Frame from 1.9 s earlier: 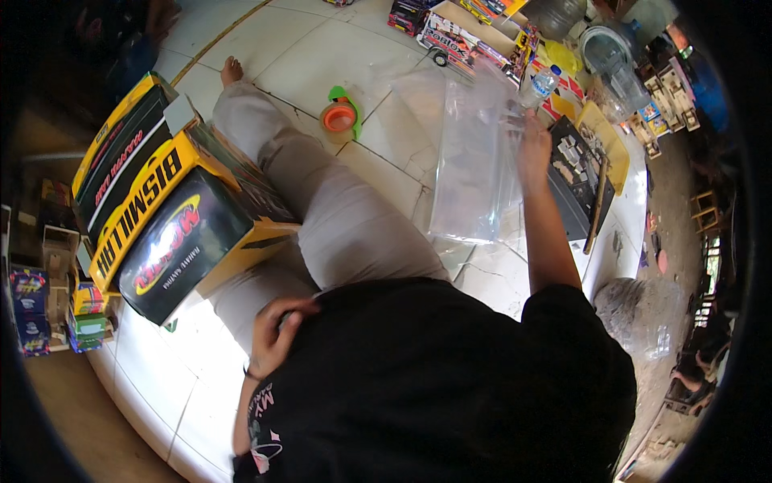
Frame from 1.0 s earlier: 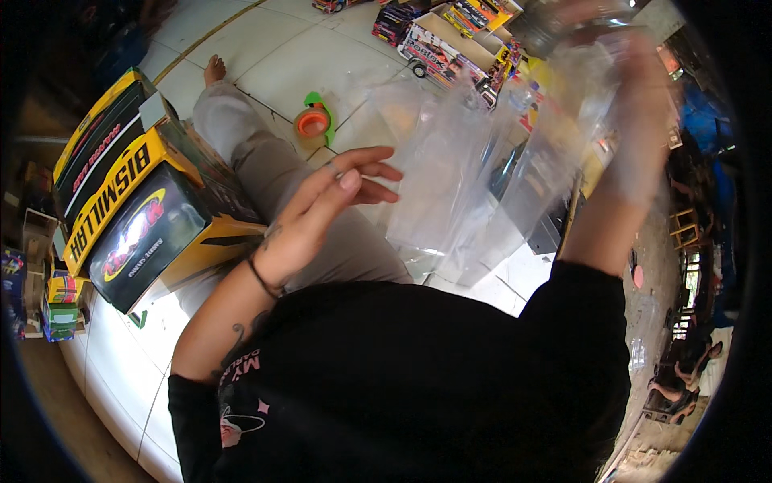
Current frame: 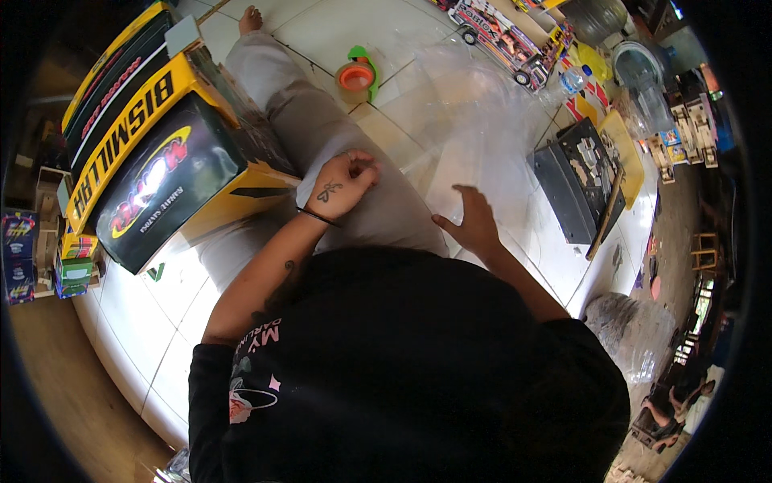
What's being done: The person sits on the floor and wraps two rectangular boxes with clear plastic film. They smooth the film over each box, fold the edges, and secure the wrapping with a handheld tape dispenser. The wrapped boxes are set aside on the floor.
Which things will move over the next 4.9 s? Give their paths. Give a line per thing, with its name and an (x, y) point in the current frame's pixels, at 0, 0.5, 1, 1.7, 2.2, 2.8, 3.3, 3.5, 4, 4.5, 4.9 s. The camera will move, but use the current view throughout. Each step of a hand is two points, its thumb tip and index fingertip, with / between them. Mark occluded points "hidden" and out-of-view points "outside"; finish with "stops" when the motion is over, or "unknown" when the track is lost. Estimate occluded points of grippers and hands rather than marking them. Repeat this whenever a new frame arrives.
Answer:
clear plastic bag: (464, 151) (472, 144) (460, 149) (460, 151) (452, 148) (414, 147) (484, 142) (462, 108) (427, 121) (454, 131) (462, 125)
left hand: (375, 169)/(373, 163) (405, 177)/(394, 166) (407, 170)/(397, 174) (401, 191)/(396, 201) (399, 180)/(395, 195) (337, 180)/(342, 195) (402, 212)/(384, 206) (384, 170)/(374, 169) (392, 181)/(378, 186) (402, 193)/(389, 198) (427, 134)/(408, 119)
right hand: (436, 215)/(452, 188) (452, 172)/(442, 159) (431, 222)/(428, 226) (412, 225)/(418, 228) (417, 220)/(419, 230) (445, 179)/(466, 161) (593, 70)/(590, 65) (555, 74)/(562, 68) (388, 166)/(389, 167) (449, 123)/(455, 96) (470, 104)/(466, 92)

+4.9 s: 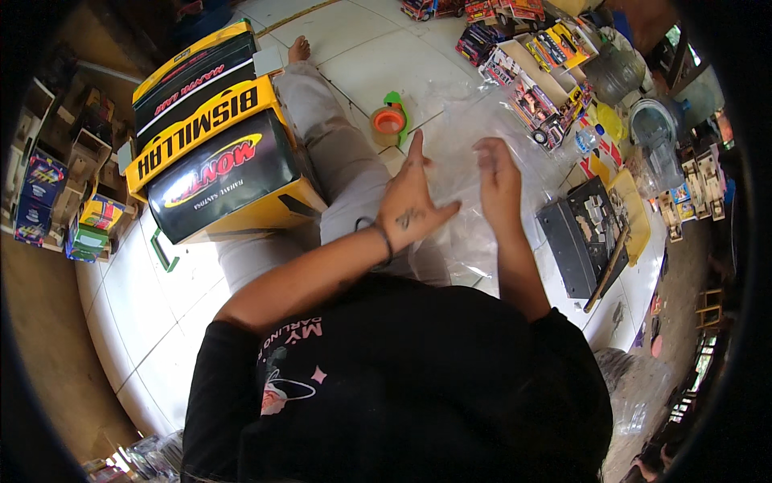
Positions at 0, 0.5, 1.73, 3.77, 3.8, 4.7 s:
clear plastic bag: (476, 175) (495, 180) (581, 92) outside outside (199, 93)
left hand: (445, 180)/(430, 165) (426, 139)/(422, 139) outside (84, 83)/(72, 79) (89, 87)/(76, 83) (152, 227)/(142, 237)
right hand: (486, 156)/(483, 146) (562, 184)/(572, 172) (635, 81)/(634, 75) outside outside (352, 81)/(356, 70)

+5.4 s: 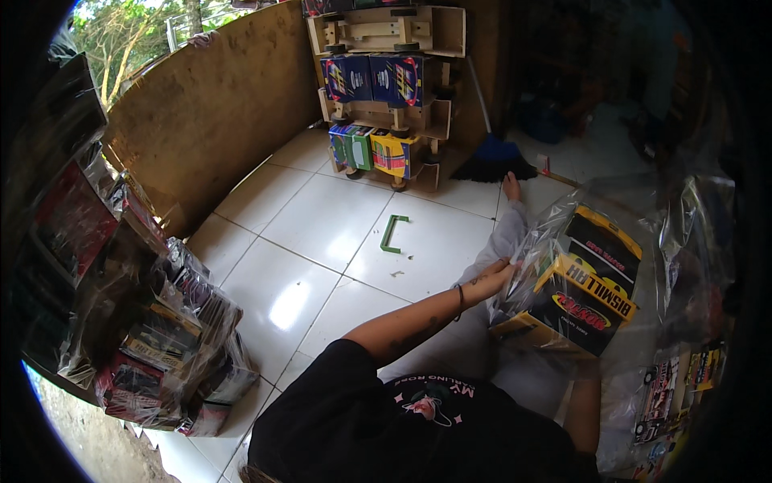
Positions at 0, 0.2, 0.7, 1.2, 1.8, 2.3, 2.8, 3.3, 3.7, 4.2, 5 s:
clear plastic bag: (609, 266) (609, 281) (609, 282) (598, 299) (579, 312) (550, 223) (534, 289) (528, 292) (561, 286) (563, 295) (548, 298)
yellow and green toy bus: (577, 284) (583, 286) (581, 298) (582, 318) (571, 314) (552, 253) (522, 302) (512, 305) (541, 306) (549, 311) (547, 319)
left hand: (515, 262)/(515, 267) (509, 271)/(514, 272) (492, 241)/(498, 246) (494, 280)/(489, 276) (498, 354)/(505, 320) (456, 360)/(469, 346) (459, 249)/(478, 176) (429, 202)/(433, 195) (430, 163)/(427, 157) (406, 181)/(406, 174) (382, 140)/(379, 139)
right hand: (604, 320)/(593, 313) (600, 315)/(589, 311) (604, 315)/(591, 317) (593, 328)/(578, 336) (586, 323)/(570, 338) (511, 235)/(551, 246) (532, 337)/(559, 318) (615, 283)/(600, 299) (700, 286)/(694, 294) (694, 331)/(666, 314) (621, 386)/(620, 387)

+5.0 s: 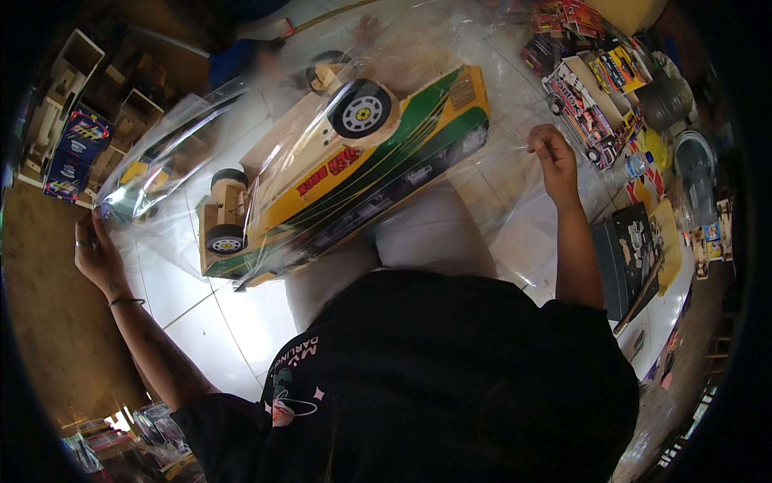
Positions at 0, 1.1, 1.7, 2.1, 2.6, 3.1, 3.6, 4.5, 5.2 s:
clear plastic bag: (326, 157) (302, 128) (299, 128) (301, 133) (285, 111) (296, 117) (283, 108) outside (352, 7)
yellow and green toy bus: (350, 175) (321, 160) (315, 160) (318, 164) (300, 148) (316, 142) (307, 145) (259, 146) (352, 16)
left hand: (94, 211)/(95, 210) (129, 208)/(116, 218) (128, 210)/(115, 220) (130, 212)/(120, 209) (107, 194)/(89, 205) (108, 198)/(104, 198) (86, 186)/(87, 187) (319, 174)/(266, 49) (229, 101)/(223, 81)
right hand: (530, 145)/(529, 146) outside/(451, 16) outside outside outside outside outside (28, 193)/(27, 178) (135, 251)/(125, 214)

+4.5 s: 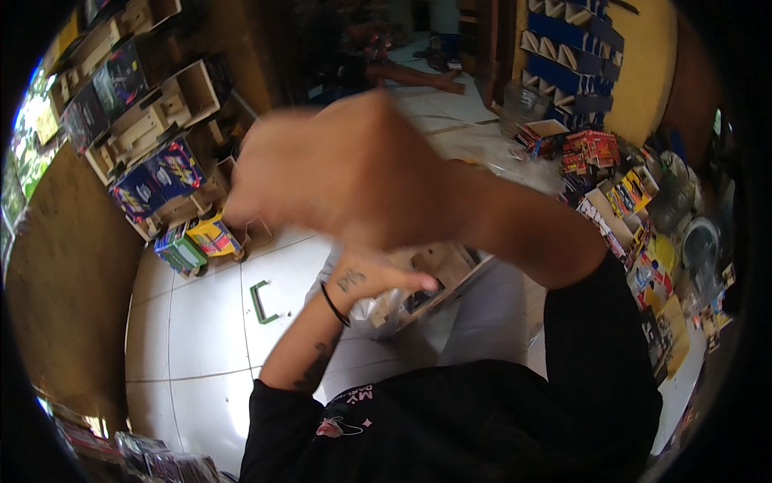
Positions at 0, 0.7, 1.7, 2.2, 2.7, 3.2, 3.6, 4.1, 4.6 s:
clear plastic bag: (464, 163) (472, 183) (360, 228) (311, 269) (336, 233) (403, 245) (396, 252) (389, 254) (377, 264)
yellow and green toy bus: (434, 272) (471, 189) (384, 246) (343, 273) (364, 250) (425, 240) (418, 241) (410, 238) (412, 237)
left hand: (433, 293)/(395, 187) (373, 223)/(356, 201) (249, 256)/(294, 223) (247, 271)/(283, 246) (253, 268)/(289, 238) (302, 270)/(322, 232) (308, 269)/(321, 238) (310, 268)/(331, 251) (323, 271)/(327, 240)
right hand: (258, 223)/(250, 206) (297, 314)/(290, 281) (401, 80)/(391, 74) (406, 268)/(410, 255) (403, 250)/(387, 176) (480, 81)/(475, 75) (497, 71)/(488, 58) (481, 76)/(481, 60) (445, 137)/(400, 74)

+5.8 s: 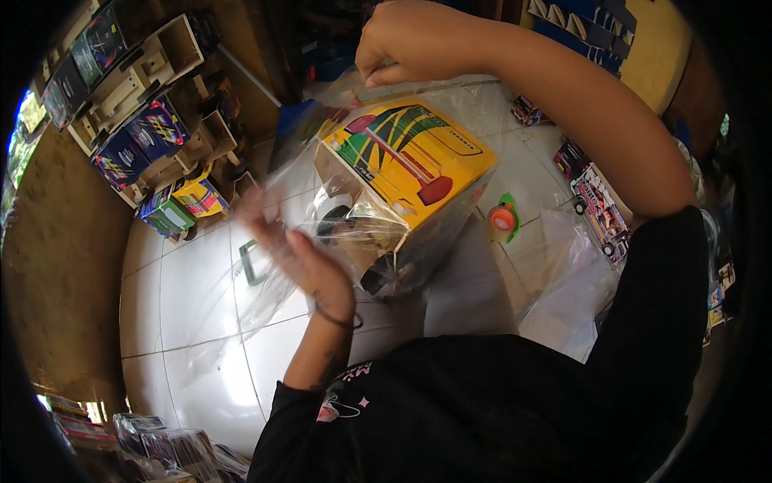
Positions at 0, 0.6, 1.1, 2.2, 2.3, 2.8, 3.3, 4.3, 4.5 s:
clear plastic bag: (362, 205) (313, 208) (290, 180) (305, 179) (300, 182) (377, 209) (382, 212) (395, 193) (390, 196)
yellow and green toy bus: (404, 181) (396, 171) (411, 193) (413, 192) (417, 194) (403, 195) (407, 204) (416, 195) (408, 204)
left hand: (289, 239)/(252, 210) (477, 212)/(429, 138) (418, 202)/(381, 138) (442, 176)/(392, 129) (433, 177)/(380, 129) (388, 156)/(365, 134) (386, 173)/(348, 143) (354, 210)/(357, 170) (344, 212)/(334, 169)
right hand: (368, 82)/(375, 80) (395, 108)/(395, 97) (383, 108)/(379, 101) (410, 117)/(396, 105) (417, 121)/(401, 110) (404, 123)/(391, 116) (422, 139)/(408, 130) (519, 182)/(534, 164) (506, 227)/(532, 222)

